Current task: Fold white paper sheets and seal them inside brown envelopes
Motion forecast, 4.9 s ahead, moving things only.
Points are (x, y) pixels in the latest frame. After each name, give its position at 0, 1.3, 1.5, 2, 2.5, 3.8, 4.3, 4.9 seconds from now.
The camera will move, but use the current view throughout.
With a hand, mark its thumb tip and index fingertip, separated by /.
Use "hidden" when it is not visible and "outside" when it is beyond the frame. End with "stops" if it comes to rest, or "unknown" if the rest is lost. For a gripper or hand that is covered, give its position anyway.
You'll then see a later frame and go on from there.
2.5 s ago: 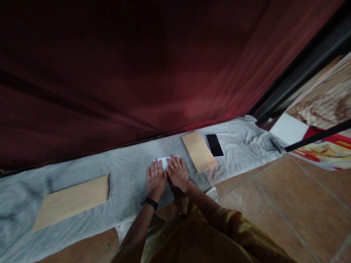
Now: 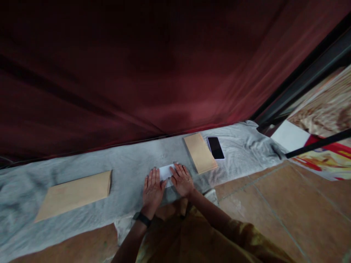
folded white paper sheet: (166, 174) (169, 164) (168, 165) (164, 179) stops
left hand: (164, 182)/(158, 171) (163, 168)/(160, 165) (158, 165)/(161, 165) (157, 182)/(158, 170) (158, 176)/(156, 169) (153, 196)/(156, 189) stops
right hand: (172, 179)/(171, 168) (183, 172)/(176, 168) (178, 178)/(171, 169) (174, 198)/(165, 187) (171, 192)/(168, 180) (178, 181)/(174, 180) (177, 179)/(173, 177) (178, 180)/(172, 177)

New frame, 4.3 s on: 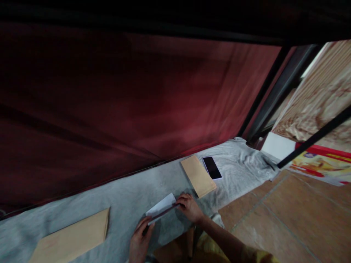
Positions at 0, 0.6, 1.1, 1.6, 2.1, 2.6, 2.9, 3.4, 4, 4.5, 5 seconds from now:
folded white paper sheet: (161, 207) (163, 210) (164, 199) (163, 202) (160, 206) (162, 203) (161, 205) (162, 203) (157, 199) (162, 199) (168, 206)
left hand: (154, 225)/(153, 222) (154, 228)/(156, 220) (151, 210)/(150, 208) (158, 206)/(155, 206) (156, 207)/(153, 200) (161, 208)/(154, 198) (159, 215)/(153, 203) (164, 227)/(164, 213) (156, 208)/(155, 204) (157, 218)/(154, 216) (156, 219)/(159, 220)
right hand: (178, 207)/(175, 206) (180, 208)/(173, 206) (176, 196)/(176, 200) (176, 198)/(175, 201) (168, 216)/(165, 204) (168, 217)/(166, 203) (167, 217)/(165, 203) (172, 207)/(171, 196) (173, 192)/(173, 186) (175, 196)/(176, 197) (178, 198)/(179, 197)

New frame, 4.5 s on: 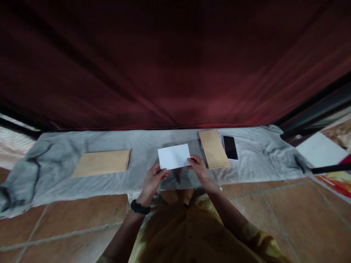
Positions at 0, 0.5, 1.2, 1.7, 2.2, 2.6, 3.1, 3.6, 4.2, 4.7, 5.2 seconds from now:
folded white paper sheet: (174, 157) (178, 164) (177, 164) (180, 162) (180, 161) (177, 164) (177, 164) (179, 166) (178, 156) (178, 162) (177, 163)
left hand: (168, 170)/(165, 167) (165, 170)/(168, 172) (164, 168)/(164, 165) (177, 167)/(174, 156) (174, 167)/(174, 156) (169, 171)/(166, 160) (176, 181)/(172, 168) (175, 181)/(172, 168) (172, 168)/(168, 162) (170, 168)/(168, 166) (173, 170)/(171, 168)
right hand: (187, 158)/(187, 159) (189, 161)/(189, 161) (173, 172)/(172, 163) (178, 171)/(178, 161) (179, 169)/(180, 160) (182, 170)/(185, 159) (182, 169)/(185, 160) (188, 159)/(186, 157) (187, 160)/(189, 166) (191, 160)/(193, 160) (194, 165)/(195, 159)

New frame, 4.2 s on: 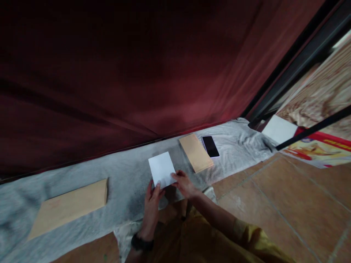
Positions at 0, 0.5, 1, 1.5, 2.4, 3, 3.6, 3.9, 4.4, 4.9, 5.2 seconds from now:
folded white paper sheet: (162, 170) (164, 177) (163, 178) (163, 180) (161, 181) (163, 181) (165, 180) (166, 182) (165, 174) (168, 167) (170, 181)
left hand: (159, 185)/(154, 180) (156, 186)/(155, 184) (160, 187)/(158, 185) (156, 189)/(151, 186) (162, 196)/(162, 184) (161, 188)/(154, 178) (155, 182)/(153, 174) (155, 181)/(155, 181) (151, 176)/(148, 176) (160, 171)/(162, 168) (165, 176)/(166, 180)
right hand: (172, 172)/(175, 177) (176, 171)/(179, 170) (181, 175)/(181, 168) (173, 188)/(167, 184) (166, 181)/(163, 172) (169, 180)/(168, 168) (176, 175)/(173, 166) (178, 173)/(175, 170) (177, 167)/(173, 167) (168, 175)/(161, 167) (170, 166)/(167, 167)

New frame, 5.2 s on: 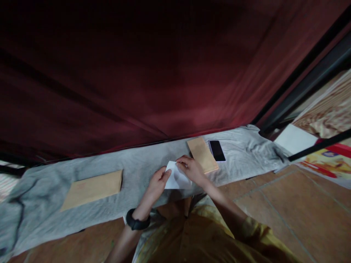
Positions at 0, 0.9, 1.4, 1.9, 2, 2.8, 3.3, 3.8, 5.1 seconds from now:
folded white paper sheet: (177, 176) (171, 162) (167, 161) (163, 162) (163, 162) (180, 176) (177, 173) stops
left hand: (172, 171)/(173, 175) (152, 160)/(154, 164) (152, 162)/(153, 157) (153, 169)/(152, 172) (154, 172)/(152, 176) (173, 182)/(169, 170) (174, 182)/(170, 171) (159, 190)/(156, 178) (115, 197)/(115, 172)
right hand: (177, 163)/(174, 163) (189, 154)/(185, 156) (179, 171)/(178, 169) (176, 172)/(177, 173) (177, 172)/(177, 172) (183, 173)/(184, 173) (172, 182)/(168, 173) stops

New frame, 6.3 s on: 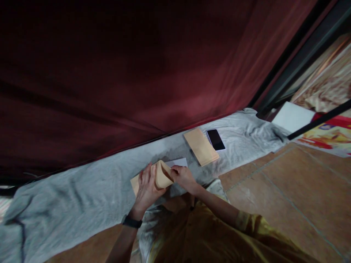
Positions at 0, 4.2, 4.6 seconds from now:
brown envelope: (153, 180) (174, 192) (160, 189)
left hand: (164, 185)/(155, 166) (175, 198)/(175, 180) (165, 196)/(148, 179)

